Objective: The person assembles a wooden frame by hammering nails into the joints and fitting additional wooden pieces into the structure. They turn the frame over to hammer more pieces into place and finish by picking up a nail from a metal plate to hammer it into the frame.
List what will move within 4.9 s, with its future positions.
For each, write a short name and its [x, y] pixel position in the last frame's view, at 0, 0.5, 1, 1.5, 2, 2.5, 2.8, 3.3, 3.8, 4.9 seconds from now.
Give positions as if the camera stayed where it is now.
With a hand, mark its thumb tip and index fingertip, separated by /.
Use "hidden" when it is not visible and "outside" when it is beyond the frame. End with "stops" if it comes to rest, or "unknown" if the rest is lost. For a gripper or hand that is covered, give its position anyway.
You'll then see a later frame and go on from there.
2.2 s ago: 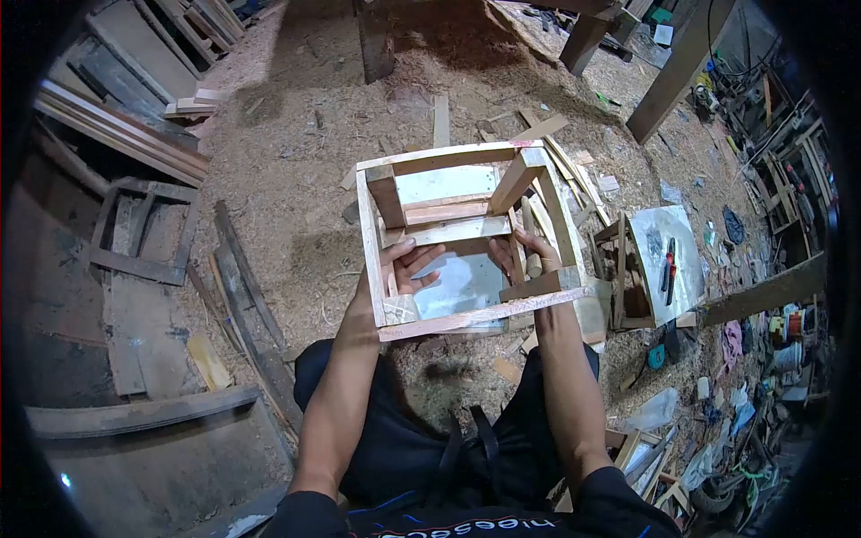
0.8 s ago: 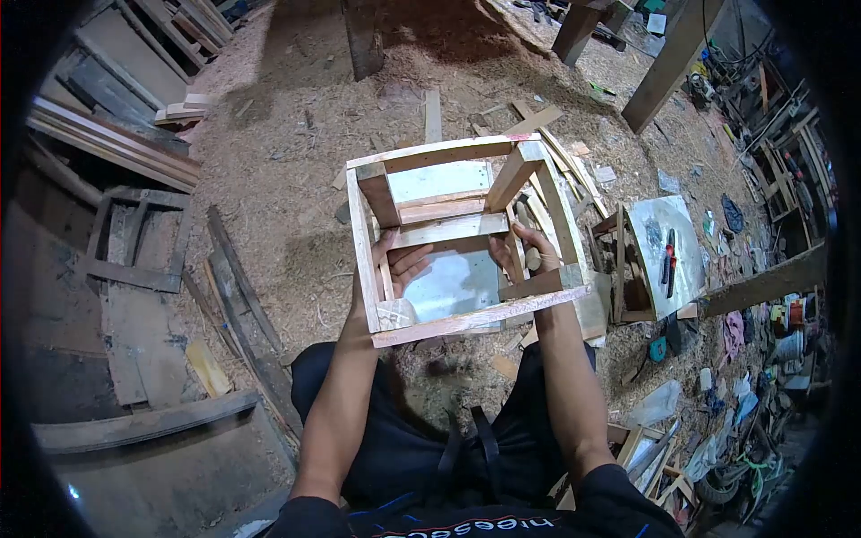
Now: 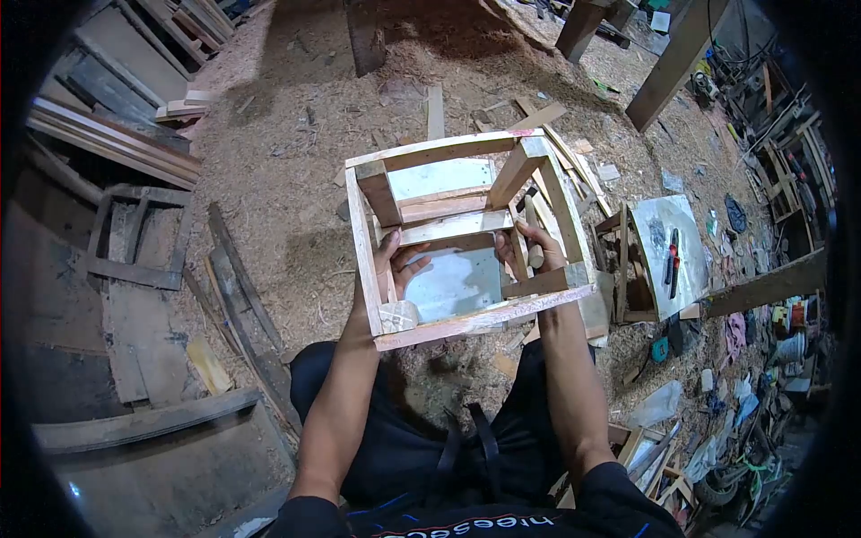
wooden stool frame: [464, 234] [468, 228] [465, 230] [465, 228] [460, 219] [464, 214] [443, 215] [449, 237] [440, 244] [440, 244]
hammer with wooden handle: [533, 226] [533, 228] [534, 226] [533, 227] [533, 238] [537, 232] [573, 243] [646, 269] [564, 237] [702, 251]
left hand: [393, 233]/[405, 226] [383, 229]/[403, 222] [388, 238]/[410, 233] [390, 239]/[408, 232] [384, 231]/[402, 228] [364, 223]/[387, 213] [360, 140]/[369, 158] [407, 163]/[387, 177] [381, 228]/[355, 206] [678, 270]/[670, 258]
right hand: [524, 223]/[512, 224] [523, 221]/[509, 220] [522, 223]/[511, 221] [522, 224]/[516, 219] [519, 225]/[510, 222] [518, 220]/[498, 215] [523, 225]/[509, 226] [602, 327]/[602, 337] [556, 340]/[569, 344] [696, 275]/[693, 282]

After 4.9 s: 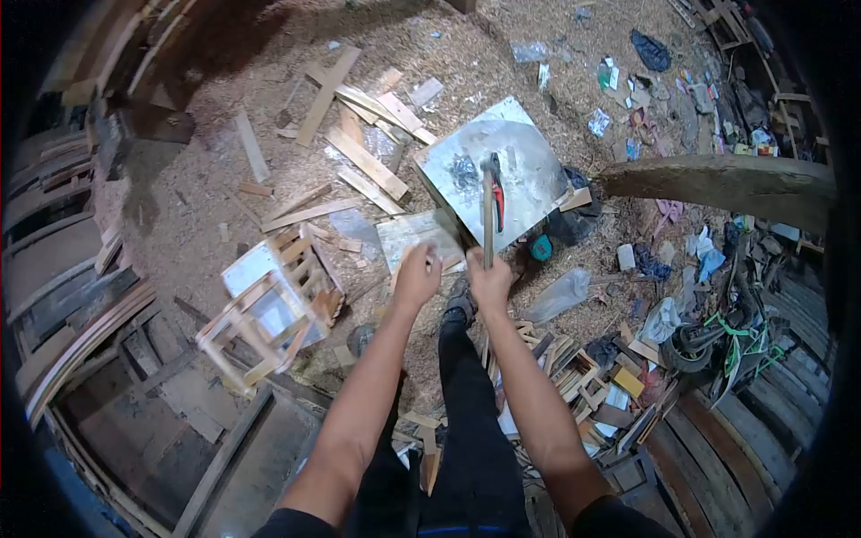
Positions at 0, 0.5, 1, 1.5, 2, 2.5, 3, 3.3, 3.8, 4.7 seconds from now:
hammer with wooden handle: [488, 213] [468, 151] [469, 143] [464, 144] [474, 150] [475, 152] [465, 156] [462, 156] [477, 155] [230, 338]
small metal nail: hidden hidden hidden hidden hidden hidden hidden [460, 189] [470, 198] [259, 395]
left hand: [440, 258]/[434, 244] [452, 195]/[459, 179] [446, 192]/[456, 181] [448, 196]/[457, 182] [454, 185]/[456, 181] [463, 184]/[465, 180] [452, 195]/[458, 186] [451, 194]/[458, 186] [467, 191]/[473, 194] [250, 386]/[257, 381]
right hand: [469, 253]/[473, 254] [468, 183]/[470, 183] [467, 174]/[473, 178] [466, 176]/[473, 179] [470, 182]/[476, 184] [474, 185]/[476, 189] [469, 185]/[475, 179] [469, 184]/[475, 180] [474, 192]/[474, 196] [254, 395]/[259, 389]

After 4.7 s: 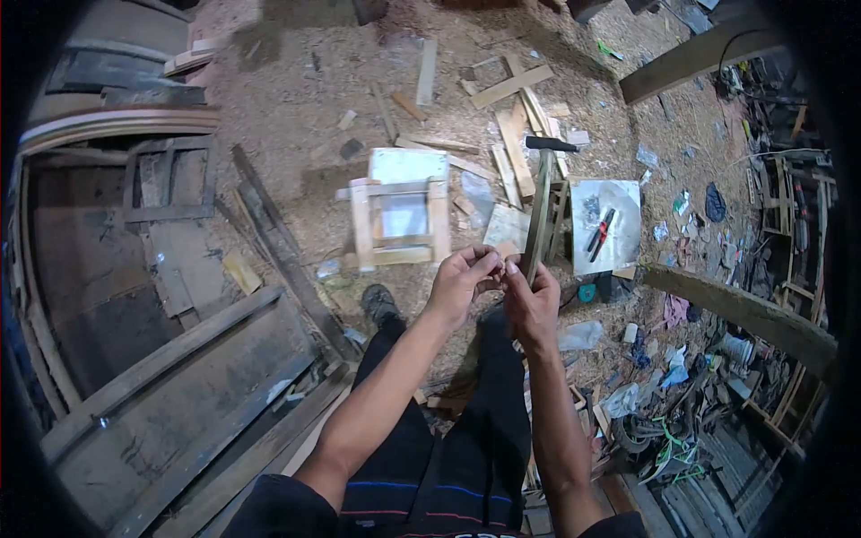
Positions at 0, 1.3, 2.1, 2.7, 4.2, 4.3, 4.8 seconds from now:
hammer with wooden handle: [541, 204] [379, 207] [403, 217] [416, 232] [419, 241] [419, 241] [408, 251]
small metal nail: [500, 268] [369, 251] [361, 189] [363, 191] [365, 197] [364, 198] [366, 206]
left hand: [491, 255]/[498, 255] [366, 264]/[361, 246] [359, 198]/[356, 188] [363, 196]/[360, 189] [359, 203]/[357, 196] [359, 202]/[357, 196] [365, 211]/[354, 196]
right hand: [512, 263]/[507, 261] [371, 255]/[376, 263] [419, 272]/[421, 254] [436, 273]/[436, 253] [436, 276]/[436, 260] [436, 275]/[436, 261] [436, 287]/[431, 269]

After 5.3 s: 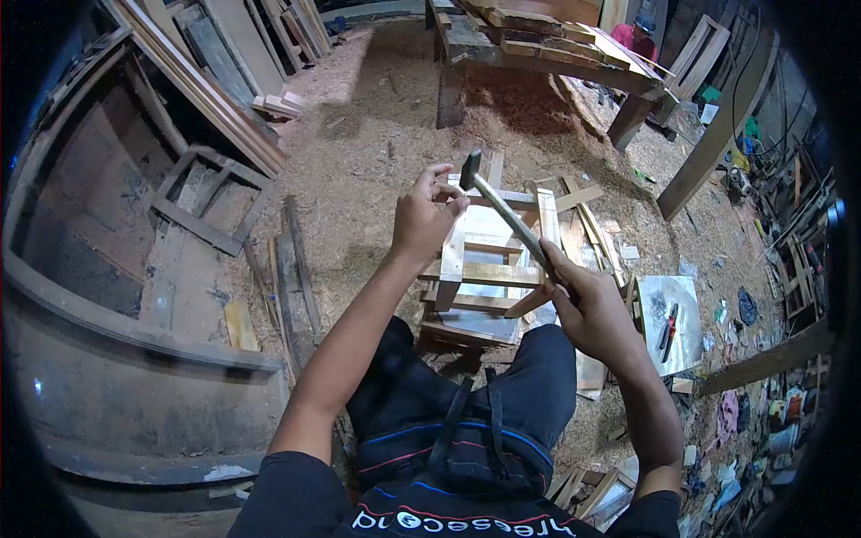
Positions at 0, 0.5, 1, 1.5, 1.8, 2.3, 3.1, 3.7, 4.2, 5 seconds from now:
left hand: [465, 202]/[452, 172] [465, 202]/[444, 165] [466, 203]/[451, 173] [466, 204]/[457, 199] [464, 202]/[456, 199] [465, 204]/[456, 199] [472, 252]/[450, 202] [468, 255]/[450, 201] [468, 256]/[442, 196] [461, 246]/[449, 224]
right hand: [556, 291]/[547, 241] [558, 288]/[552, 236] [562, 292]/[558, 250] [560, 299]/[556, 250] [562, 298]/[554, 246] [566, 298]/[552, 248] [560, 302]/[551, 258] [560, 294]/[550, 244] [564, 296]/[550, 245] [567, 305]/[557, 253]

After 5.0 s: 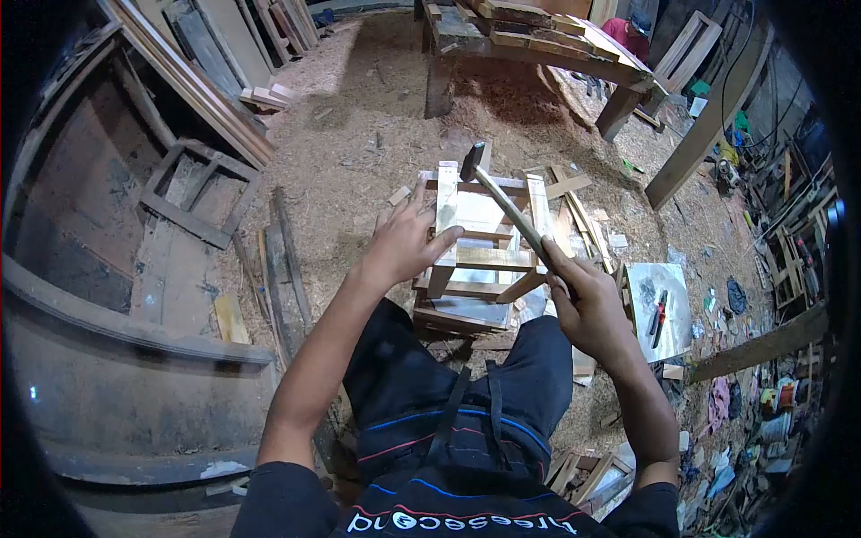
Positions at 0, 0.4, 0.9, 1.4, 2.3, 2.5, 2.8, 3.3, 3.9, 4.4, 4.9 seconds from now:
hammer with wooden handle: [511, 211] [516, 187] [500, 207] [503, 211] [510, 200] [510, 193] [506, 210] [506, 212] [503, 208] [504, 220] [509, 210]
left hand: [453, 230]/[440, 209] [456, 230]/[445, 207] [456, 230]/[440, 203] [455, 231]/[442, 205] [458, 231]/[419, 180] [459, 232]/[421, 181] unknown
right hand: [560, 286]/[549, 235] [560, 275]/[550, 226] [550, 287]/[538, 238] [550, 290]/[538, 243] [553, 281]/[541, 237] [552, 282]/[544, 232] [549, 290]/[538, 238] [553, 284]/[545, 237] [549, 287]/[535, 240] [551, 285]/[541, 238] [547, 293]/[532, 247]

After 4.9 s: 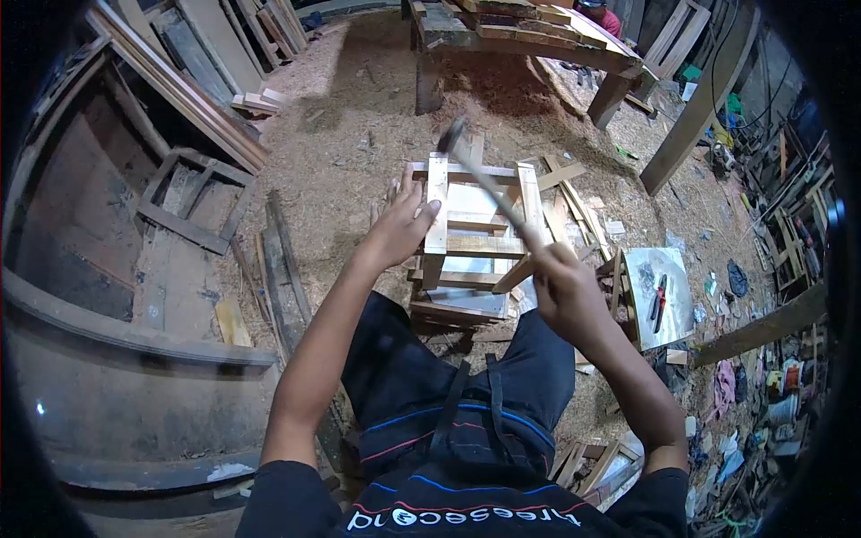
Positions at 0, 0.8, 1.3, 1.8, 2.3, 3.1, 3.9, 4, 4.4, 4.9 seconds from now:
wooden stool frame: [478, 223] [478, 224] [478, 225] [482, 227] [474, 235] [472, 247] [471, 256] stops
hammer with wooden handle: [496, 196] [489, 206] [494, 206] [584, 223] [614, 202] [543, 225] hidden hidden hidden hidden
right hand: [540, 278]/[521, 232] [542, 282]/[522, 237] [541, 267]/[528, 225] [549, 243]/[543, 231] [578, 255]/[582, 234] [516, 259]/[512, 248] [520, 252]/[508, 255] [519, 254]/[509, 258] [519, 252]/[504, 258] [519, 252]/[506, 249]

